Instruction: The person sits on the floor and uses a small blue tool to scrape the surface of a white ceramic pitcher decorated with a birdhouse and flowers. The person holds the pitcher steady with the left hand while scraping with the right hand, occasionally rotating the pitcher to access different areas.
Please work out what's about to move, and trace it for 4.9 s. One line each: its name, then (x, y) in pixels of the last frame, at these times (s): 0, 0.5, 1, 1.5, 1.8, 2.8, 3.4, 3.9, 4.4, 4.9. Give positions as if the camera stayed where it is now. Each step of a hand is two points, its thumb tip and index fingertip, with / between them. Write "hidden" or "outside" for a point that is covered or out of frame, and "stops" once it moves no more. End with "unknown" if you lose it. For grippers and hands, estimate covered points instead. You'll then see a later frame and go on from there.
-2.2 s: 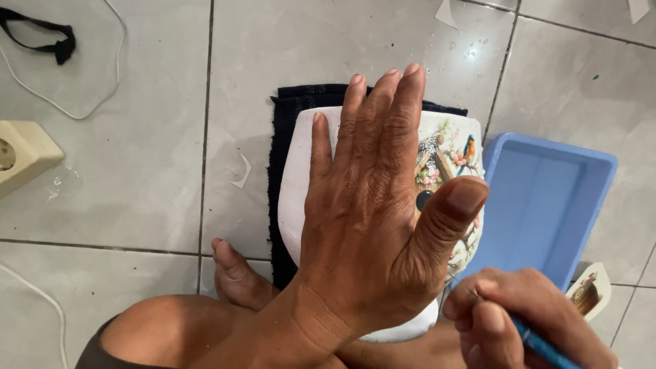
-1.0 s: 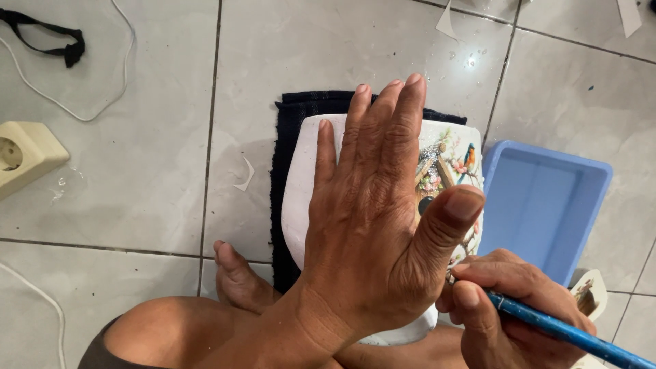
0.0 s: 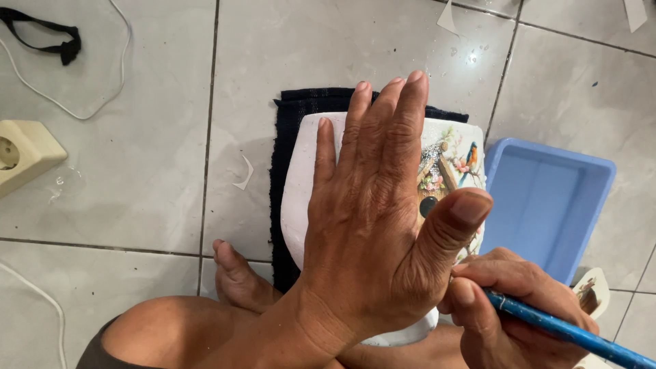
blue-handled craft knife: (548, 323) (548, 326) (548, 319) (554, 315) (555, 311) (555, 299) (554, 335) (500, 347) (500, 344) (500, 340)
right hand: (461, 280)/(458, 275) (460, 282)/(453, 277) (461, 280)/(457, 273) (464, 277)/(463, 274) (467, 272)/(463, 275) (474, 268)/(500, 274) (532, 337)/(558, 323) (453, 304)/(456, 285) (450, 304)/(446, 285) (447, 296)/(450, 287)

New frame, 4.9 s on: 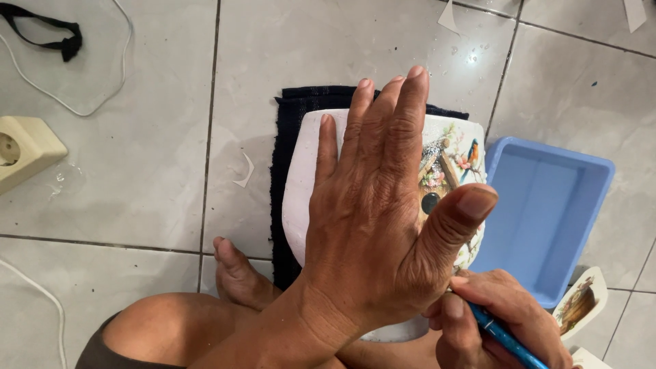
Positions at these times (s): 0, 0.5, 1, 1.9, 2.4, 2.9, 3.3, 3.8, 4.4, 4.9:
white ceramic pitcher with birdhouse decal: (383, 212) (383, 209) (387, 219) (385, 216) (386, 218) (391, 215) (387, 213) (389, 204) (395, 201) (397, 199)
blue-handled craft knife: (500, 335) (494, 344) (483, 348) (471, 358) (476, 356) (474, 354) (465, 355) (473, 349) (462, 350) (460, 350)
left hand: (481, 205)/(417, 75) (482, 203)/(417, 72) (475, 192)/(407, 66) (476, 185)/(405, 63) (466, 175)/(386, 62) (451, 157)/(358, 58) (446, 156)/(356, 56) (448, 149)/(356, 56) (444, 142)/(347, 55) (445, 140)/(347, 55)

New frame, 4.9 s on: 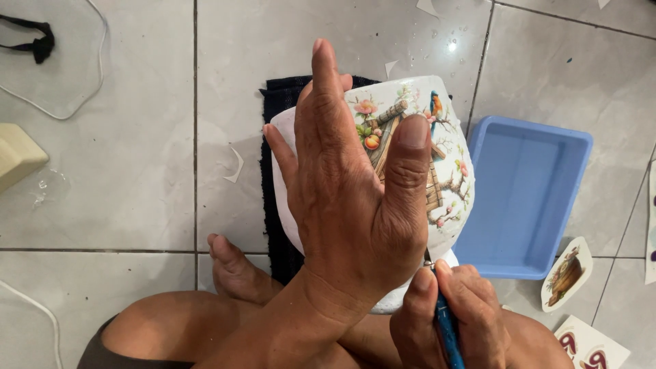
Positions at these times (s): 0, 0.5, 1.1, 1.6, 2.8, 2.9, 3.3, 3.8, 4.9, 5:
blue-handled craft knife: (449, 330) (451, 334) (472, 329) (465, 320) (472, 316) (471, 316) (472, 318) (476, 324) (492, 319) (489, 320)
right hand: (433, 275)/(439, 277) (432, 279)/(440, 276) (446, 271)/(455, 266) (440, 260)/(446, 258) (452, 263)/(456, 257) (450, 263)/(456, 258) (455, 264)/(458, 260) (458, 270)/(457, 266) (480, 270)/(474, 267) (475, 268)/(471, 270)

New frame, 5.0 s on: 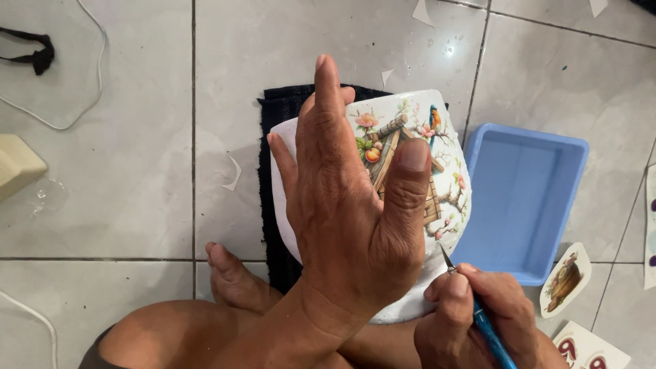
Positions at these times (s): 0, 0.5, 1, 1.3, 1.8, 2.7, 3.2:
white ceramic pitcher with birdhouse decal: (373, 200) (373, 198) (374, 196) (374, 195) (371, 197) (376, 231) (403, 250)
blue-handled craft knife: (487, 329) (493, 330) (482, 339) (475, 340) (480, 342) (504, 366) (507, 363)
left hand: (413, 145)/(319, 62) (414, 146)/(322, 63) (413, 144)/(321, 62) (413, 144)/(321, 62) (413, 146)/(321, 64) (426, 168)/(327, 74) (441, 187)/(344, 84)
right hand: (472, 277)/(469, 279) (471, 278)/(467, 278) (466, 286)/(456, 283) (454, 288)/(456, 277) (455, 288)/(448, 290) (469, 309)/(459, 308) (476, 292)/(466, 290)

